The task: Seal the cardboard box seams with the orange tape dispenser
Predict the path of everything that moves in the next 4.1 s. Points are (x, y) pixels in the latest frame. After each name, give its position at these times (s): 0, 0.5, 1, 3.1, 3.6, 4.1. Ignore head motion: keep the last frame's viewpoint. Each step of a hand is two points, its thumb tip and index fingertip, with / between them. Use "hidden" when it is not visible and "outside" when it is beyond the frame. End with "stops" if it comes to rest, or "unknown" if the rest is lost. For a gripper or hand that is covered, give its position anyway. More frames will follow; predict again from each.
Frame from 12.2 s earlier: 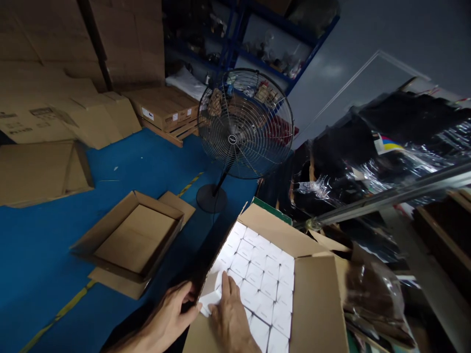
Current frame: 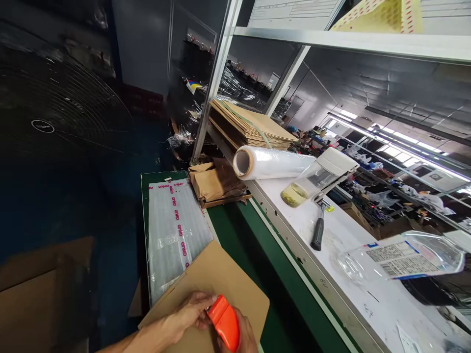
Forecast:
brown cardboard box: (208, 304) (208, 304) (208, 304) hidden hidden (220, 304)
orange tape dispenser: (225, 323) hidden hidden outside (209, 269) (204, 285)
left hand: (217, 293)/(215, 307) (204, 271)/(197, 286) (186, 266)/(185, 274) unknown

